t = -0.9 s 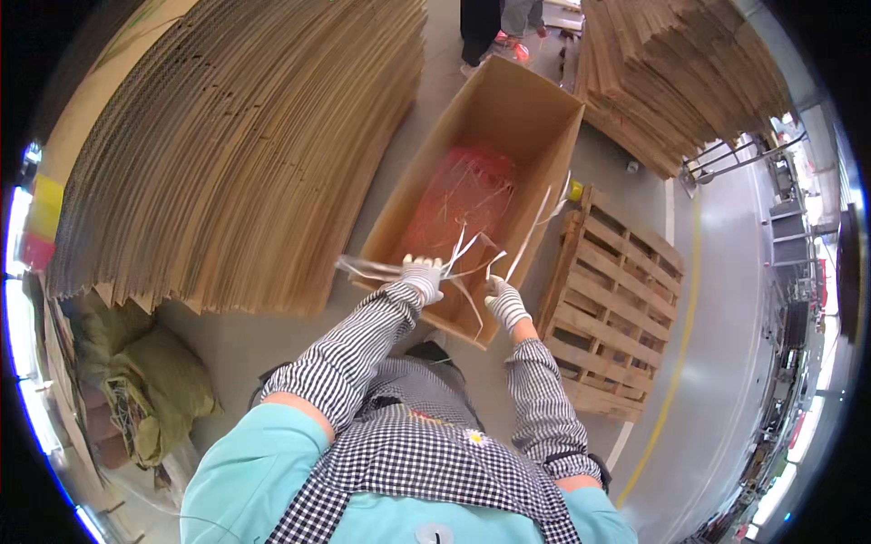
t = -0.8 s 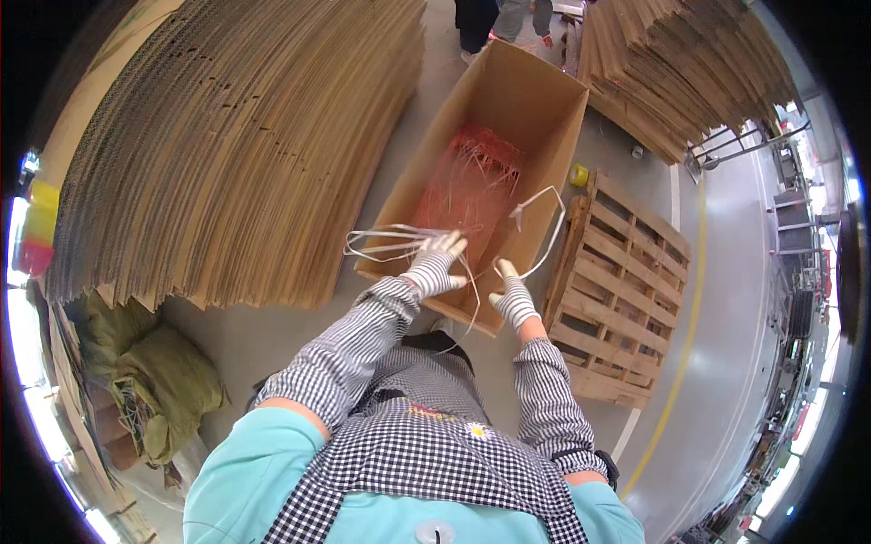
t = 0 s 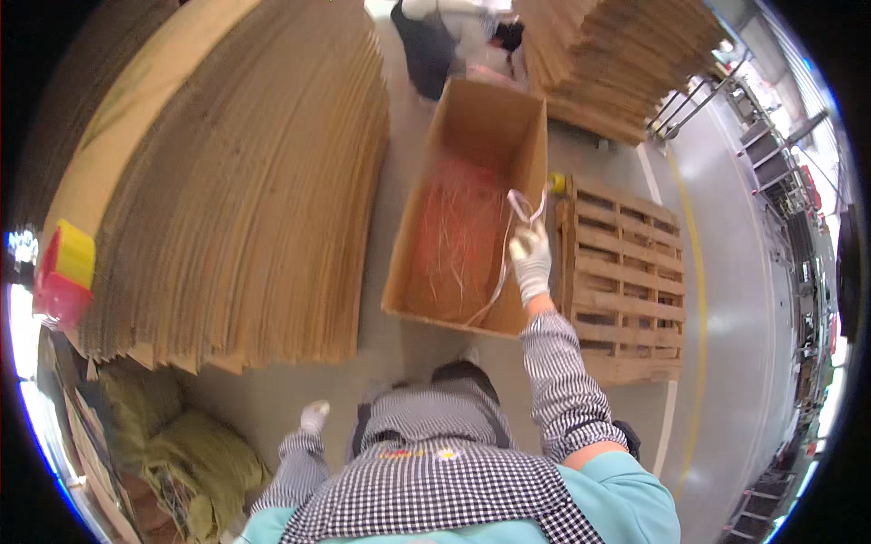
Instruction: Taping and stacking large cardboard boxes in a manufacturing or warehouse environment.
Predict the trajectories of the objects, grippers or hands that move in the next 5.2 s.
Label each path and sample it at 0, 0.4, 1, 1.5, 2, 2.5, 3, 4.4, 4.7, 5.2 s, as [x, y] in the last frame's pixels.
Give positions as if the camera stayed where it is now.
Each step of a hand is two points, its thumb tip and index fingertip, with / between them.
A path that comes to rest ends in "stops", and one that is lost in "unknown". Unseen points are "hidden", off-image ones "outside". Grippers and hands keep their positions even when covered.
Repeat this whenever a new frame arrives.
large open cardboard box: [470, 207] [470, 207] [470, 207] [470, 207] [470, 207] [482, 227] [512, 285] [582, 543] [569, 487] hidden
long white strapping strip: [520, 224] [491, 284] hidden hidden hidden hidden hidden hidden hidden hidden
left hand: [330, 405]/[327, 401] [319, 416]/[320, 416] [334, 401]/[336, 402] [339, 391]/[341, 389] [320, 409]/[323, 411] [305, 434]/[308, 435] [310, 407]/[311, 406] [346, 442]/[341, 436] [351, 399]/[347, 393] [359, 333]/[358, 335]
right hand: [513, 247]/[522, 234] [453, 365]/[456, 355] [472, 393]/[475, 387] [481, 388]/[483, 382] [459, 357]/[470, 339] [461, 332]/[462, 328] [499, 396]/[500, 394] [530, 496]/[533, 494] [493, 421]/[499, 415] [523, 373]/[527, 373]

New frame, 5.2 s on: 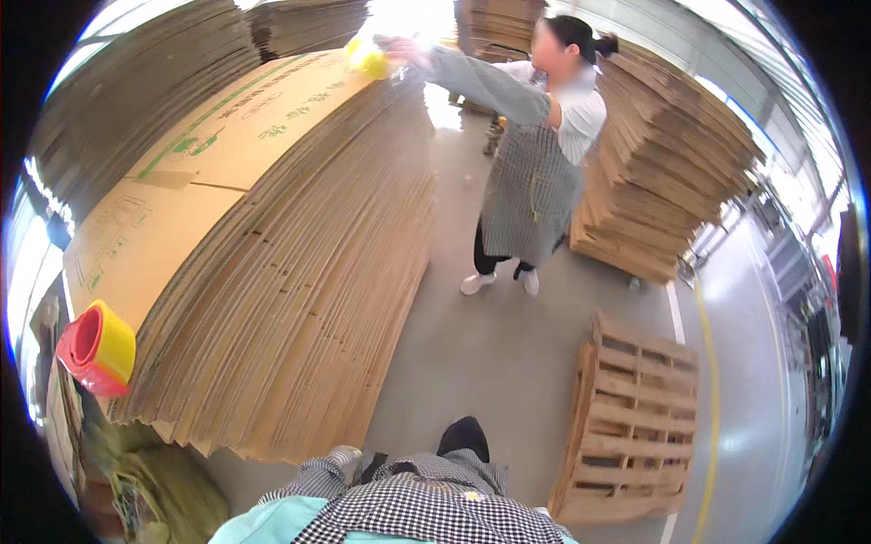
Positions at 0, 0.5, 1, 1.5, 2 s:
left hand: [363, 452]/[362, 452] [388, 364]/[389, 367] [438, 272]/[436, 278] [473, 216]/[471, 221] [466, 183]/[463, 189]
right hand: [515, 515]/[519, 515] [552, 338]/[549, 340] [558, 369]/[558, 373] [557, 307]/[558, 309] [548, 240]/[547, 240]

